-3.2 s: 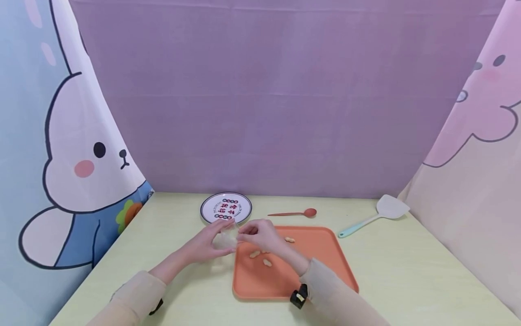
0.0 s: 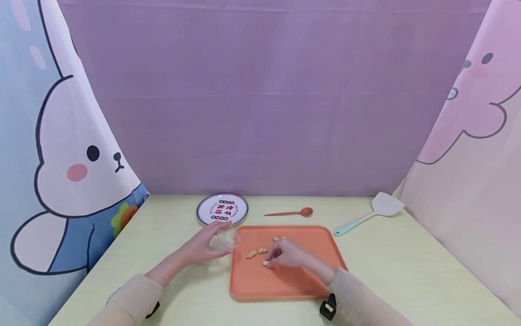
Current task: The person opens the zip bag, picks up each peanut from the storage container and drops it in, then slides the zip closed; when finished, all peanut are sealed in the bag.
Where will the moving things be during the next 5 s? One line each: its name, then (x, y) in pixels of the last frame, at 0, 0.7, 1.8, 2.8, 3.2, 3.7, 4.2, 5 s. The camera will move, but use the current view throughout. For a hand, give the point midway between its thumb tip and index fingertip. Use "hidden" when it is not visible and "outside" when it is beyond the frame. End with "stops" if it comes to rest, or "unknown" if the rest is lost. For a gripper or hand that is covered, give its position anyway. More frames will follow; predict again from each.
peanut in shell: (266, 263) (268, 262) (237, 234) hidden hidden hidden hidden hidden
right hand: (264, 264) (266, 263) (235, 236) (244, 230) (263, 226) (278, 227) (282, 236) (287, 237)

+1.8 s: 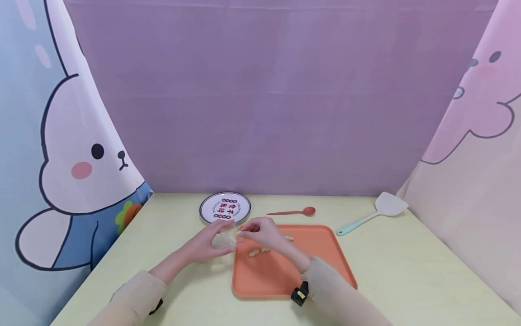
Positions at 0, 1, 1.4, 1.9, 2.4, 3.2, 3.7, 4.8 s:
peanut in shell: (289, 238) (289, 238) (289, 238) (289, 238) (289, 238) (290, 237) (291, 237) (289, 225)
right hand: (238, 234) (246, 229) (266, 225) (281, 226) (284, 235) (289, 236) (291, 237) (286, 225)

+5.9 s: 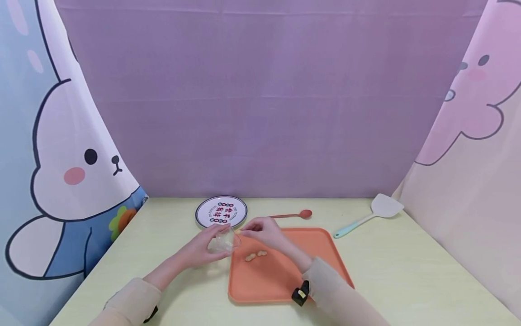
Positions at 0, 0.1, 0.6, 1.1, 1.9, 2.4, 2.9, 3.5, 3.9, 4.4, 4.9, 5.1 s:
peanut in shell: (284, 251) (284, 251) (284, 251) (284, 251) (284, 251) (284, 251) (284, 250) (286, 251) (287, 247) (288, 249) (289, 243) (285, 237)
right hand: (240, 233) (238, 234) (232, 237) (241, 235) (273, 234) (281, 246) (284, 251) (286, 251) (288, 249) (288, 249) (289, 244) (285, 237)

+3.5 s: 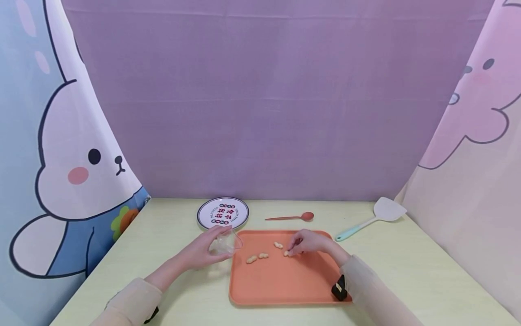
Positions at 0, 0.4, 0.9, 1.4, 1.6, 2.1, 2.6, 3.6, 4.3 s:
peanut in shell: (287, 254) (288, 249) (289, 251) (290, 246) (286, 239) (265, 235) (240, 238) hidden hidden
right hand: (287, 253) (289, 251) (290, 251) (290, 246) (286, 240) (263, 236) (240, 238) (250, 236) (272, 238)

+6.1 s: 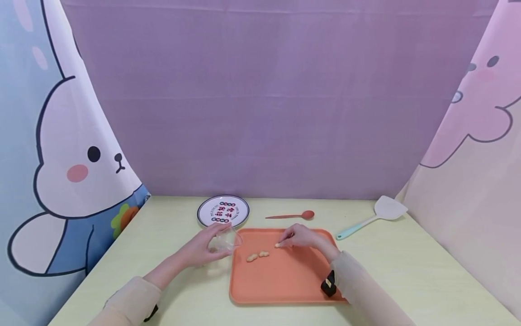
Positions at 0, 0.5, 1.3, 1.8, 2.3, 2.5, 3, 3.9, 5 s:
peanut in shell: (278, 244) (279, 245) (262, 233) (240, 231) hidden hidden hidden hidden hidden
right hand: (277, 246) (279, 247) (261, 235) (241, 233) (231, 238) (231, 239) (241, 236) (259, 250) (261, 265)

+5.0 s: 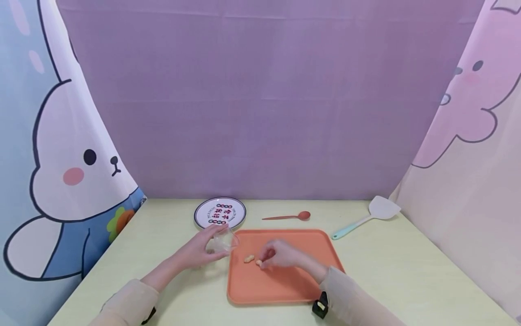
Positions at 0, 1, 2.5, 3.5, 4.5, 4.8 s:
peanut in shell: (260, 263) (262, 263) (266, 260) (238, 232) hidden hidden
right hand: (258, 266) (263, 265) (266, 263) (240, 235) (231, 235) (238, 234)

